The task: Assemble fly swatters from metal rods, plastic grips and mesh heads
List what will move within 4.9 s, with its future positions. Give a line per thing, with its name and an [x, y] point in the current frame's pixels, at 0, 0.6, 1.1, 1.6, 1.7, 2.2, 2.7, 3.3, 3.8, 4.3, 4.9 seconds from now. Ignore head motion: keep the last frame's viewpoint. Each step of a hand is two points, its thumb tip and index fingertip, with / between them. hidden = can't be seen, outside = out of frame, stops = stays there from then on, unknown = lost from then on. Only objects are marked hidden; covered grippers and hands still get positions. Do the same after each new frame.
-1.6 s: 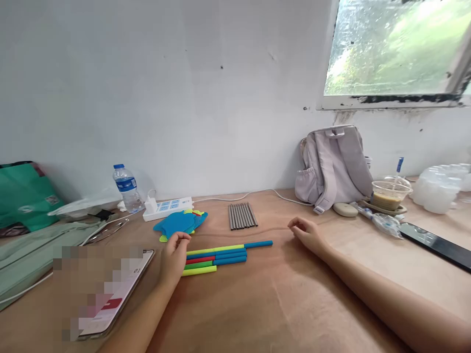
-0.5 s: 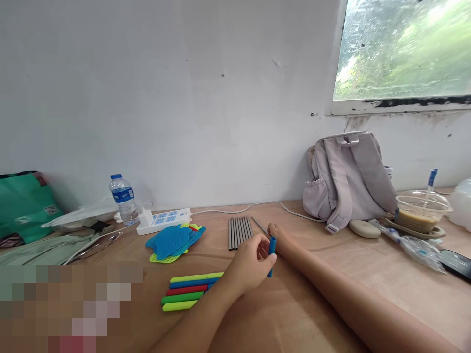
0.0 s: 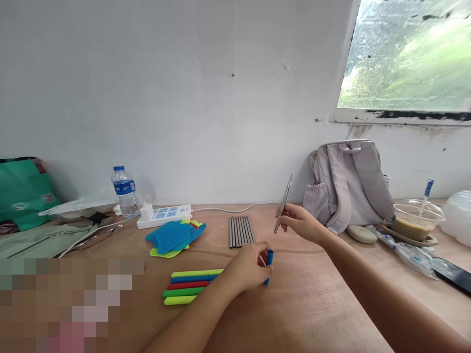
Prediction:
blue plastic grip: [269, 268] [269, 270] [267, 270] [268, 270] [268, 270] [269, 270] [269, 270] [304, 261] [349, 251] [383, 242] [395, 232]
metal rod: [283, 203] [273, 220] [273, 234] [272, 236] [271, 235] [275, 237] [275, 235] [269, 230] [272, 236] [286, 235] [288, 236]
blue mesh swatter head: [172, 236] [172, 236] [172, 236] [172, 236] [180, 239] [174, 235] [176, 213] [204, 223] [222, 240] [232, 241] [240, 238]
left hand: [270, 270]/[273, 264] [270, 270]/[274, 269] [271, 270]/[269, 270] [216, 236]/[217, 227] [189, 234]/[187, 225] [177, 250]/[183, 232] [179, 215]/[173, 207] [208, 214]/[208, 205] [224, 228]/[224, 217] [243, 224]/[232, 217] [253, 227]/[243, 219]
right hand: [280, 219]/[277, 222] [275, 248]/[273, 247] [266, 229]/[275, 236] [264, 235]/[274, 244] [264, 235]/[276, 245] [268, 235]/[279, 247] [269, 233]/[275, 244] [274, 236]/[267, 238] [282, 244]/[267, 236] [293, 241]/[284, 237] [296, 239]/[289, 237]

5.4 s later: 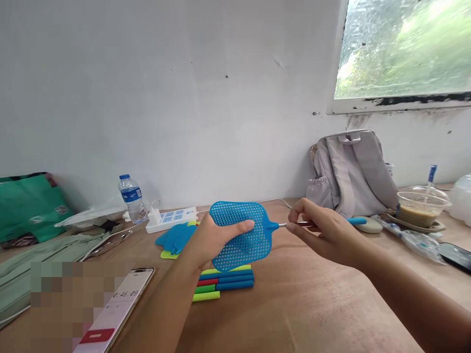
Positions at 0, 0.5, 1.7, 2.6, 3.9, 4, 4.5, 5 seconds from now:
blue plastic grip: [355, 222] [350, 217] [316, 214] [365, 256] [372, 281] stops
metal rod: [303, 225] [310, 234] [288, 217] [334, 238] [337, 248] stops
blue mesh swatter head: [240, 235] [265, 247] [234, 226] [302, 220] [308, 228] stops
blue plastic grip: [235, 285] [235, 285] [235, 285] [235, 285] [235, 285] [235, 285] [235, 285] [251, 283]
metal rod: [257, 228] [257, 228] [257, 228] [257, 228] [257, 228] [257, 228] [261, 227] [270, 221]
left hand: [258, 220]/[246, 216] [277, 237]/[260, 231] [247, 216]/[234, 220] [180, 204]/[180, 206] [198, 251]/[192, 234] [197, 251]/[193, 235] [208, 251]/[206, 239] [242, 288]/[250, 289]
right hand: [289, 228]/[297, 226] [303, 248]/[303, 234] [303, 214]/[318, 225] [353, 254]/[346, 252] [278, 265]/[267, 259] [268, 250]/[261, 247] [269, 237]/[268, 236] [278, 227]/[277, 232]

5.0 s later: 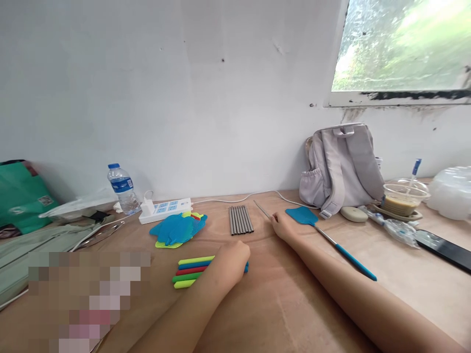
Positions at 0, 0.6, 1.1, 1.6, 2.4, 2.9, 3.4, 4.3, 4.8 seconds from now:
blue plastic grip: [245, 269] [255, 273] [264, 268] [263, 272] [263, 272] [263, 271] [262, 269] [267, 280] [265, 281]
metal rod: [264, 211] [285, 189] [272, 212] [274, 223] [268, 232] [266, 239] [265, 234] [256, 243] [257, 246]
blue mesh swatter head: [175, 228] [175, 228] [175, 228] [175, 228] [175, 228] [175, 228] [178, 223] [235, 186] [239, 186]
left hand: [236, 273]/[244, 274] [264, 271]/[263, 264] [263, 266]/[268, 259] [261, 267]/[264, 264] [262, 268]/[262, 263] [222, 250]/[227, 239] [193, 233]/[187, 232] [243, 202]/[242, 203] [252, 211]/[250, 207]
right hand: [271, 217]/[271, 222] [275, 203]/[276, 201] [265, 236]/[267, 241] [270, 247]/[267, 250] [264, 231]/[273, 233] [261, 242]/[272, 242] [260, 237]/[267, 238] [249, 242]/[257, 250] [249, 242]/[258, 251]

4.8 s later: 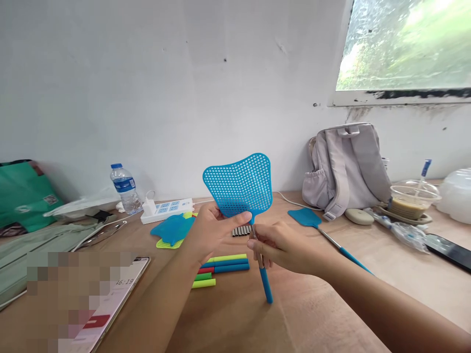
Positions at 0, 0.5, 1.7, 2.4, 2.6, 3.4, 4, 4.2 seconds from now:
blue plastic grip: [355, 261] [355, 261] [355, 261] [355, 261] [355, 261] [355, 261] [355, 261] [371, 262]
metal rod: [258, 249] [262, 250] [271, 259] [272, 262] [271, 262] [272, 264] [264, 249] [265, 247]
blue mesh swatter head: [238, 187] [250, 188] [275, 199] [276, 201] [275, 203] [279, 212] [256, 199] [262, 195]
left hand: [253, 213]/[251, 208] [260, 217]/[256, 213] [276, 235]/[276, 229] [277, 239]/[277, 238] [277, 243]/[277, 240] [280, 249]/[281, 243] [269, 228]/[266, 230] [274, 232]/[268, 229]
right hand: [250, 245]/[259, 254] [254, 248]/[263, 261] [289, 227]/[309, 237] [291, 234]/[311, 238] [291, 235]/[305, 239] [292, 240]/[303, 244] [328, 239]/[339, 241] [330, 240]/[337, 243]

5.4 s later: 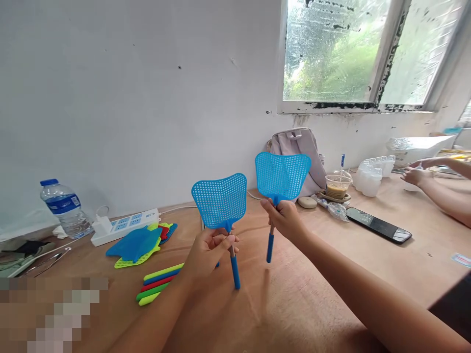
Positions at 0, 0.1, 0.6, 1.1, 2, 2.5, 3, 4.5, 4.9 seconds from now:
blue plastic grip: [270, 248] [282, 247] [297, 243] [281, 240] [278, 240] [271, 238] [280, 240] [273, 240] [284, 244]
metal rod: [273, 224] [280, 221] [289, 222] [287, 225] [281, 228] [280, 232] hidden [267, 209] [265, 219]
blue mesh swatter head: [282, 176] [280, 175] [301, 179] [300, 184] [289, 187] [290, 189] [292, 191] [258, 181] [249, 198]
blue plastic grip: [235, 273] [236, 271] hidden hidden [244, 256] [244, 256] [244, 256] [263, 243] [283, 249]
metal rod: [231, 246] [234, 242] hidden hidden [258, 237] [258, 237] [258, 237] [255, 214] [262, 221]
blue mesh swatter head: [220, 201] [230, 196] [269, 205] [269, 222] [266, 221] [266, 221] [266, 221] [243, 189] [245, 200]
left hand: [236, 236]/[234, 231] [239, 232]/[237, 228] [259, 227]/[260, 218] [263, 239]/[265, 228] [287, 246]/[287, 257] unknown
right hand: [262, 201]/[275, 220] [270, 200]/[280, 219] [283, 204]/[288, 219] [278, 214]/[292, 229] [276, 207]/[286, 216] [276, 198]/[283, 219] [280, 200]/[283, 220] [264, 221]/[263, 221] [267, 228]/[268, 231]

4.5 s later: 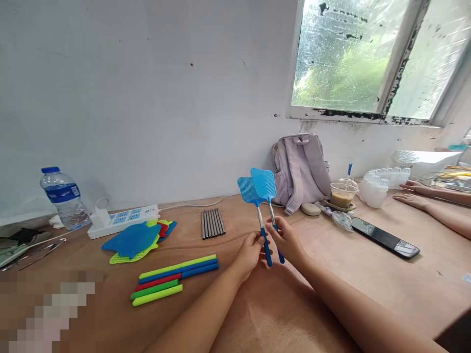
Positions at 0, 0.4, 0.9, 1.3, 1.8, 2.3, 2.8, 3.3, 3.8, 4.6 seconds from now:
blue plastic grip: [279, 246] [289, 251] [299, 245] [307, 240] stops
metal rod: [272, 213] [268, 223] [287, 225] stops
blue mesh swatter head: [264, 183] [253, 200] [267, 214] stops
blue plastic grip: [266, 248] [286, 256] [298, 248] [306, 242] stops
metal rod: [260, 217] [265, 224] [285, 227] stops
blue mesh swatter head: [249, 190] [248, 202] [265, 217] stops
blue plastic grip: [199, 271] [199, 271] [199, 271] [199, 271] [199, 271] [206, 274] [212, 280] [219, 283] [222, 275] [248, 265]
metal rod: [222, 221] [222, 221] [222, 221] [222, 221] [222, 222] [236, 229] [255, 235] [263, 249] [239, 231] [259, 228]
left hand: [267, 234]/[270, 235] [271, 250]/[274, 243] [258, 298]/[268, 299] [187, 278]/[197, 278] [201, 283]/[211, 280] [200, 280]/[212, 276] [211, 277]/[219, 274] [224, 282]/[230, 276] [224, 281]/[229, 272] [123, 270]/[145, 248]
right hand: [268, 225]/[266, 225] [269, 232]/[271, 236] [289, 227]/[290, 228] [241, 256]/[233, 249] [224, 233]/[224, 232] [243, 233]/[245, 235] [244, 240]/[247, 241] [245, 259]/[241, 263] [227, 254]/[218, 257] [262, 223]/[255, 238]

